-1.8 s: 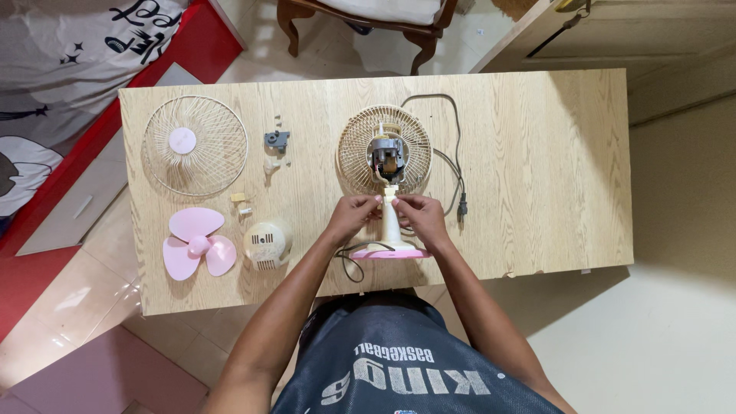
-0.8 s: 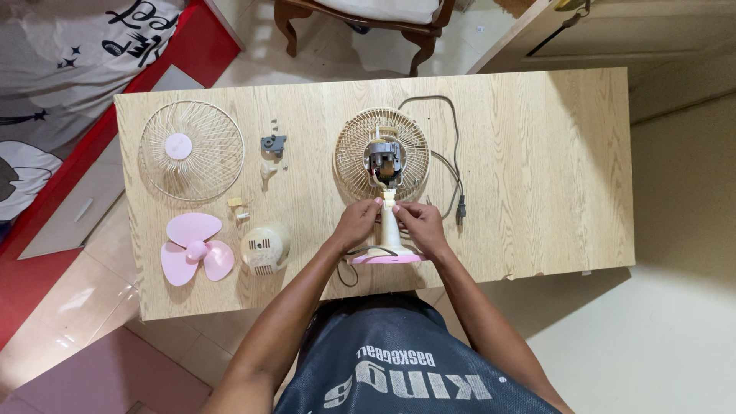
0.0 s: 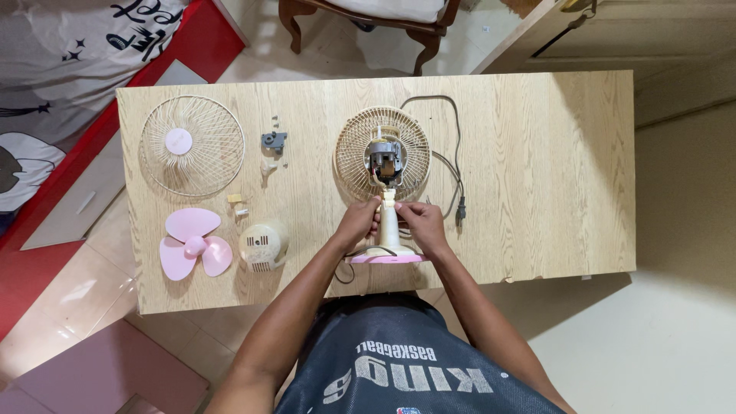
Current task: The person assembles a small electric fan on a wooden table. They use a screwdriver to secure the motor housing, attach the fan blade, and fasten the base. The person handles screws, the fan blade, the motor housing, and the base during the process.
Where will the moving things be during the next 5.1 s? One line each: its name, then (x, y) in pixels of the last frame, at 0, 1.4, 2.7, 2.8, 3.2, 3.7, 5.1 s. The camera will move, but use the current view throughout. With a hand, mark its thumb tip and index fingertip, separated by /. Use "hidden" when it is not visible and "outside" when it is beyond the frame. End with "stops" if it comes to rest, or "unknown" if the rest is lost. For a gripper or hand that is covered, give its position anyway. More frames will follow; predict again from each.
left hand: (377, 197)/(378, 219) (378, 211)/(381, 199) (378, 196)/(379, 215) (374, 199)/(375, 214) (375, 200)/(375, 217) (376, 212)/(378, 202) (372, 199)/(376, 216)

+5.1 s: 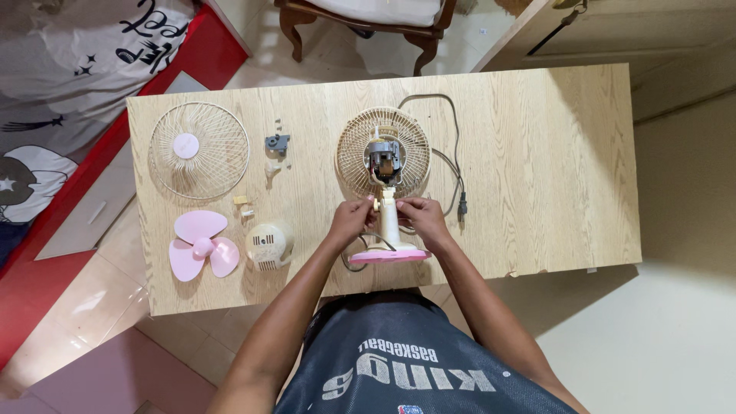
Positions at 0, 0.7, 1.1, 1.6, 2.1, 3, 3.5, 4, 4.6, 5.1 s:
left hand: (373, 196)/(377, 213) (369, 201)/(368, 192) (376, 204)/(378, 203) (378, 212)/(380, 196) (375, 208)/(376, 190) (378, 204)/(381, 198) (378, 210)/(380, 194) (373, 196)/(380, 204) (372, 197)/(379, 204) (372, 200)/(376, 192)

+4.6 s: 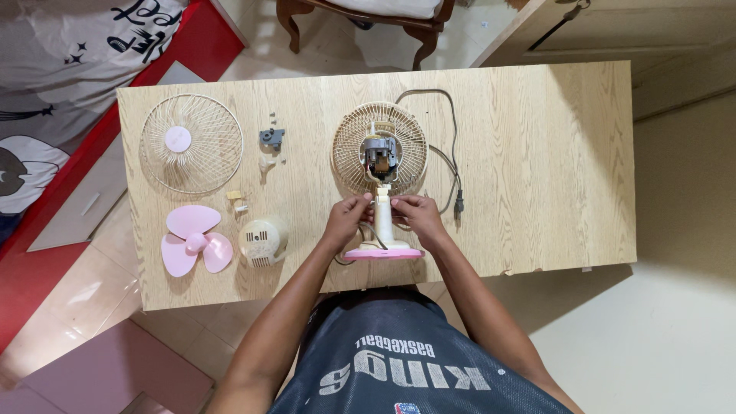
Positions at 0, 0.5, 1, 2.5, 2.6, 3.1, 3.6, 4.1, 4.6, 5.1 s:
bolt with cream wing knob: (370, 201) (369, 201) (369, 201) (364, 203) (362, 201) (354, 198) (344, 200) (303, 203) (272, 191) (276, 190)
left hand: (368, 196)/(375, 203) (368, 199)/(372, 190) (370, 204)/(372, 195) (361, 202)/(366, 198) (358, 202)/(365, 199) (351, 202)/(352, 194) (336, 208)/(332, 202) (289, 215)/(290, 207) (253, 196)/(252, 190) (258, 194)/(259, 188)
right hand: (395, 200)/(389, 200) (395, 201)/(388, 200) (396, 200)/(390, 200) (395, 200)/(389, 201) (396, 200)/(390, 201) (402, 195)/(399, 190) (360, 204)/(356, 196) (309, 206)/(309, 202) (271, 193)/(273, 193) (276, 189)/(281, 187)

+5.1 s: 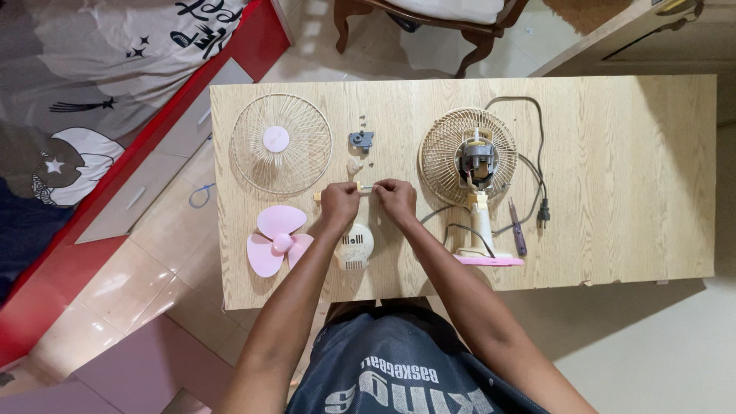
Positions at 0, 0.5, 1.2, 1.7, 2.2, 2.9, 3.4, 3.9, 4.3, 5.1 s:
small metal nut: hidden hidden hidden hidden hidden hidden hidden (492, 211) (492, 211) (508, 209)
left hand: (358, 192)/(356, 186) (356, 191)/(354, 185) (412, 210)/(408, 203) (477, 210)/(468, 203) (478, 214)/(475, 210) (491, 213)/(482, 214) (506, 216)/(483, 211) (504, 218)/(481, 213) (506, 221)/(475, 214) (490, 217)/(488, 214)
right hand: (375, 187)/(377, 186) (375, 186)/(377, 184) (470, 196)/(468, 189) (506, 206)/(501, 200) (502, 207)/(494, 204) (499, 201)/(490, 205) (504, 205)/(497, 209) (496, 207)/(491, 209) (494, 210)/(489, 211) (505, 209)/(497, 204)

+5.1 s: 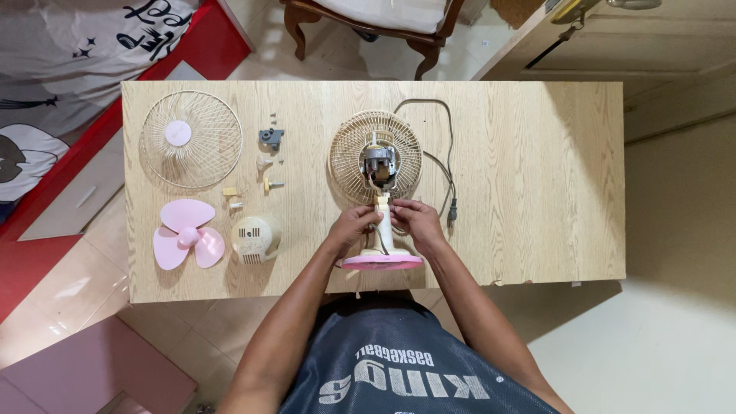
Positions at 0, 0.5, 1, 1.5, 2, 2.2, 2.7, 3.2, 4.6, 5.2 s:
small metal nut: (392, 205) (399, 203) (380, 206) (330, 212) (259, 197) (257, 194) (265, 191) (271, 191) (272, 197) (272, 197)
left hand: (380, 214)/(385, 212) (373, 204)/(372, 198) (377, 208)/(379, 201) (325, 218)/(326, 213) (252, 200)/(257, 194) (251, 197)/(256, 191) (260, 192)/(264, 187) (262, 197)/(267, 190) (280, 240)/(287, 228) (286, 256)/(291, 239)
right hand: (399, 207)/(394, 203) (407, 201)/(403, 198) (388, 205)/(381, 198) (333, 214)/(330, 208) (262, 201)/(264, 196) (256, 197)/(259, 193) (264, 192)/(263, 187) (265, 193)/(267, 189) (293, 219)/(298, 209) (300, 233)/(304, 220)

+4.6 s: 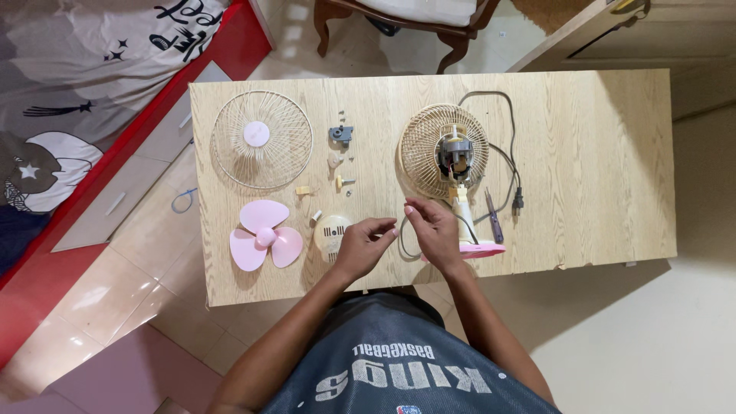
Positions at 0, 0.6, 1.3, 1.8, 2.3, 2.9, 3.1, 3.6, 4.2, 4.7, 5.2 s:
left hand: (395, 231)/(395, 220) (405, 246)/(403, 230) (469, 251)/(458, 229) (477, 255)/(459, 233) (471, 250)/(461, 237) (462, 249)/(459, 242) (468, 256)/(458, 239) (460, 254)/(449, 237) (459, 256)/(448, 238) (453, 260)/(439, 239) (456, 263)/(439, 240)
right hand: (409, 209)/(408, 199) (424, 222)/(423, 210) (504, 232)/(501, 221) (517, 241)/(513, 228) (496, 257)/(498, 233) (496, 256)/(496, 239) (497, 255)/(497, 237) stops

